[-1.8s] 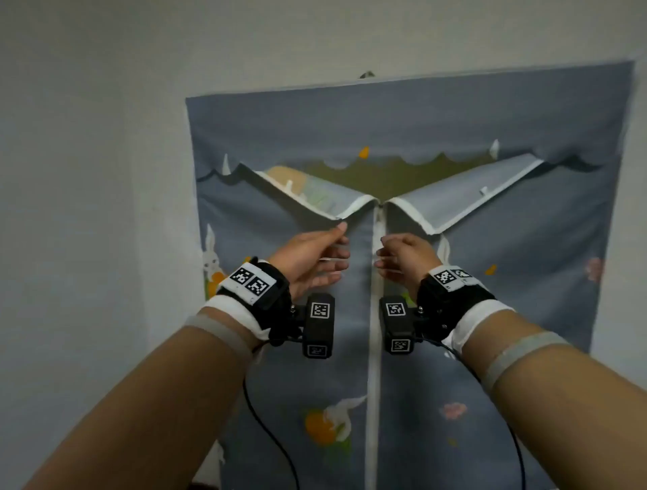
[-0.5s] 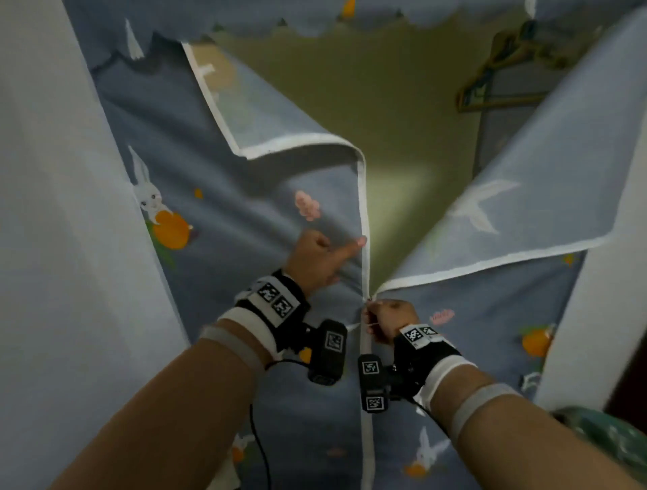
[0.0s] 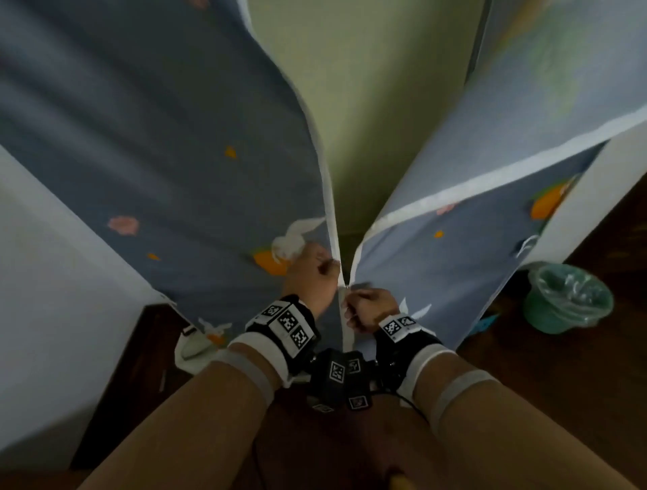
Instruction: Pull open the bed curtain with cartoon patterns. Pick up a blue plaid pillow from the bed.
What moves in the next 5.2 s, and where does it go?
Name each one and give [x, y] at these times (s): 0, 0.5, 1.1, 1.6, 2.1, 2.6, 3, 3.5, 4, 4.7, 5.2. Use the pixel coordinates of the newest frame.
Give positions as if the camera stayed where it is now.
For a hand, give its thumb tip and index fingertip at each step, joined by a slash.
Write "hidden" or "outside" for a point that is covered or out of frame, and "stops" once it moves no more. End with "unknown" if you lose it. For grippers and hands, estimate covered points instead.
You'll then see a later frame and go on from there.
blue cartoon-print zip curtain: [323, 222] [317, 275] [394, 322] [437, 286] [565, 170] [523, 253] stops
blue plaid pillow: hidden hidden [400, 246] [400, 246] [400, 246] [410, 261] [412, 259] [395, 272] [361, 246] [250, 253] outside
left hand: [334, 260]/[331, 261] [335, 316]/[335, 327] [326, 340]/[333, 350] [314, 325]/[339, 339] [378, 268]/[383, 270] [389, 280]/[374, 276] [382, 277]/[358, 261] [357, 263]/[353, 269] [330, 245]/[331, 249] [139, 453]/[130, 410] unknown
right hand: [352, 299]/[346, 310] [349, 345]/[349, 358] [349, 369]/[347, 380] [354, 339]/[350, 338] [452, 303]/[456, 305] [419, 302]/[436, 296] [397, 306]/[426, 310] [387, 297]/[413, 301] [399, 256]/[416, 254] [291, 446]/[305, 357] outside

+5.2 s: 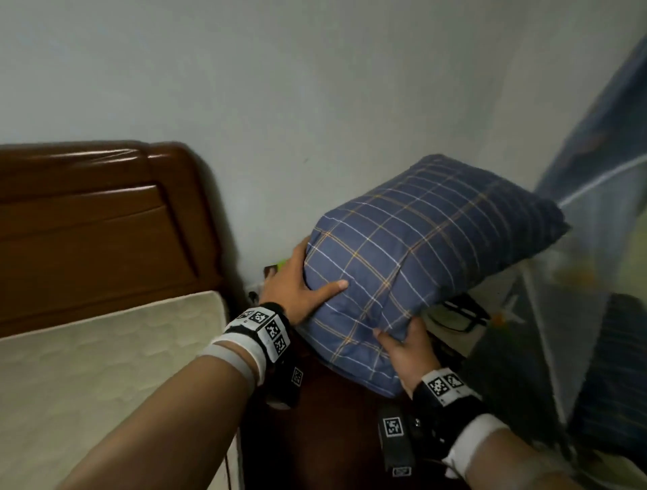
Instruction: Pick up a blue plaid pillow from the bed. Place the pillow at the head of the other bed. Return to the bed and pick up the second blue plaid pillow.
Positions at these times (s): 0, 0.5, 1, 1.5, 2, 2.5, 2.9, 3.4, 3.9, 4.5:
blue plaid pillow: [420, 253] [219, 247] [141, 308] [14, 325] outside outside outside outside stops
left hand: [347, 278]/[317, 236] [216, 332]/[159, 286] [151, 330]/[130, 344] [55, 347]/[24, 358] outside outside outside outside outside [162, 151]/[168, 151]
right hand: [370, 329]/[389, 303] [250, 292]/[249, 269] [181, 288]/[164, 275] [68, 296]/[54, 278] outside outside outside outside outside [190, 145]/[184, 151]

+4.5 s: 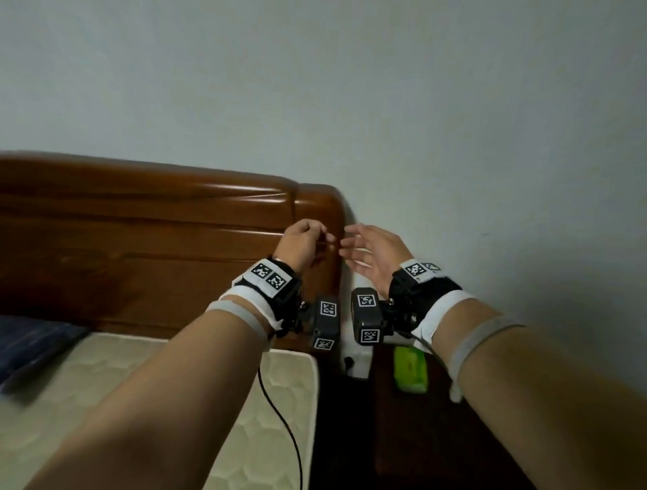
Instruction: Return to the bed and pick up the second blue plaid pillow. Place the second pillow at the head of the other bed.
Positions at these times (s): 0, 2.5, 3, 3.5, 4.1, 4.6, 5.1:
blue plaid pillow: hidden outside hidden hidden outside [208, 399] [138, 387]
left hand: [315, 227]/[324, 232] outside unknown

